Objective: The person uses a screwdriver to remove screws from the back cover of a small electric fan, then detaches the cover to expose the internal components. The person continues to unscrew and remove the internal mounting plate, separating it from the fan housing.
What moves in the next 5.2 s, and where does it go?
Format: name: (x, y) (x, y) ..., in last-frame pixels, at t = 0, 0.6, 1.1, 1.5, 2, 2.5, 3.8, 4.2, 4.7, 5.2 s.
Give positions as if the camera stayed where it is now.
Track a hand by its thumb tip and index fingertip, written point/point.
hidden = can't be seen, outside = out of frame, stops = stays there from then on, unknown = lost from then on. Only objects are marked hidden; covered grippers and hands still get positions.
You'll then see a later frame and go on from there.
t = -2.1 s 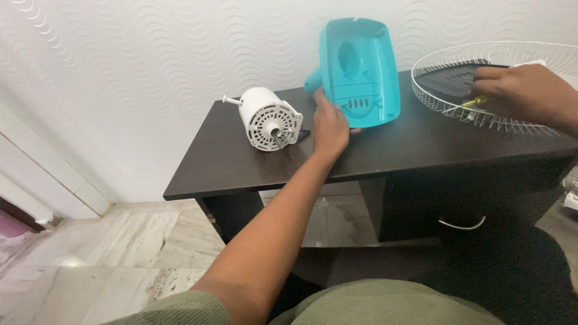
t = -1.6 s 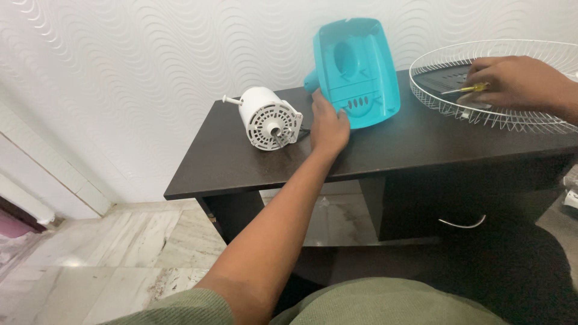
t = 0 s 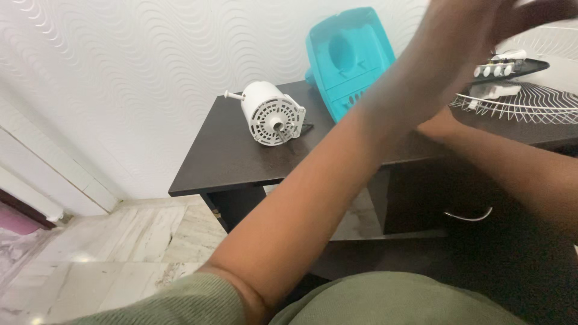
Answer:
teal plastic fan base: (350, 61) (352, 62) (351, 67) (352, 67) (292, 84) (273, 82) (266, 73) (266, 73) (274, 78) (258, 85)
white fan motor: (271, 113) (271, 113) (268, 112) (259, 111) (253, 50) (293, 70) (371, 88) (372, 84) stops
yellow-handled screwdriver: hidden (401, 83) (402, 83) (399, 87) (332, 98) hidden (415, 81) (410, 85) (407, 80) (408, 80)
left hand: outside (251, 80)/(212, 69) (229, 87)/(246, 89) (210, 91)/(230, 85) (193, 36)/(219, 19) (232, 45)/(259, 33) (333, 57)/(342, 59) (343, 71)/(348, 78) (254, 112)/(238, 96) (235, 115)/(214, 102)
right hand: (384, 101)/(382, 80) (392, 86)/(398, 61) (396, 94)/(395, 94) (393, 101)/(394, 104) (331, 110)/(335, 109) (317, 99)/(320, 93) (400, 85)/(398, 72) (392, 89)/(395, 74) stops

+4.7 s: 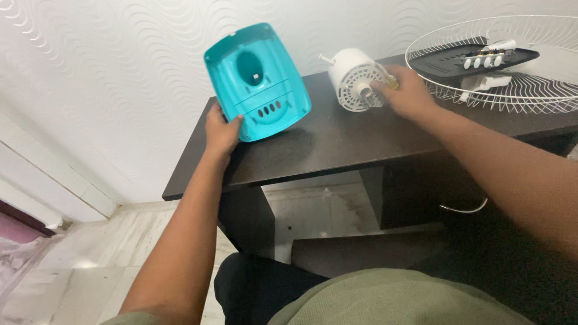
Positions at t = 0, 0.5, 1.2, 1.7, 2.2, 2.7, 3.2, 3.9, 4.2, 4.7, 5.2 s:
teal plastic fan base: (257, 82) (239, 90) (225, 96) stops
yellow-handled screwdriver: (389, 79) (390, 79) (402, 67) (399, 69) (404, 61) hidden hidden hidden hidden (403, 72) (405, 76)
left hand: (239, 116)/(222, 101) (219, 120)/(199, 109) (345, 47)/(346, 39) (364, 57)/(371, 54) (362, 57)/(366, 57) (360, 72)/(362, 53) (360, 70)/(359, 52) (338, 60)/(340, 61) (347, 99)/(332, 99) (346, 103)/(330, 109) (347, 109)/(330, 110)
right hand: (373, 85)/(380, 72) (373, 85)/(380, 71) (375, 85)/(384, 77) (372, 86)/(387, 78) (388, 63)/(390, 81) (347, 82)/(345, 53) (347, 85)/(341, 55) (372, 81)/(380, 64) (382, 76)/(392, 58) (380, 83)/(386, 72) (379, 84)/(384, 74)

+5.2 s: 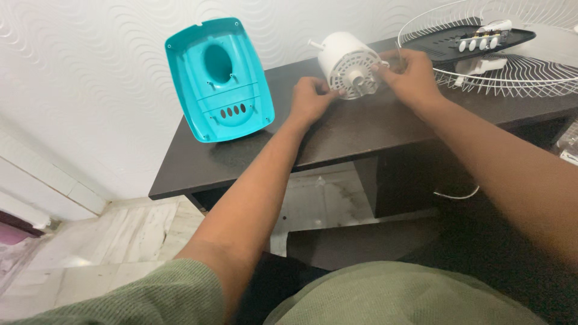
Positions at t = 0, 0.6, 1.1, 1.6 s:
white fan motor: (350, 66) (358, 51) (351, 62) (356, 56)
yellow-handled screwdriver: (402, 60) (410, 51) hidden hidden
left hand: (342, 96)/(325, 97) (351, 101)/(333, 51) (358, 99)/(330, 38) (361, 88)/(332, 33)
right hand: (375, 69)/(380, 58) (389, 53)/(383, 69) (382, 61)/(379, 80) (368, 71)/(373, 89)

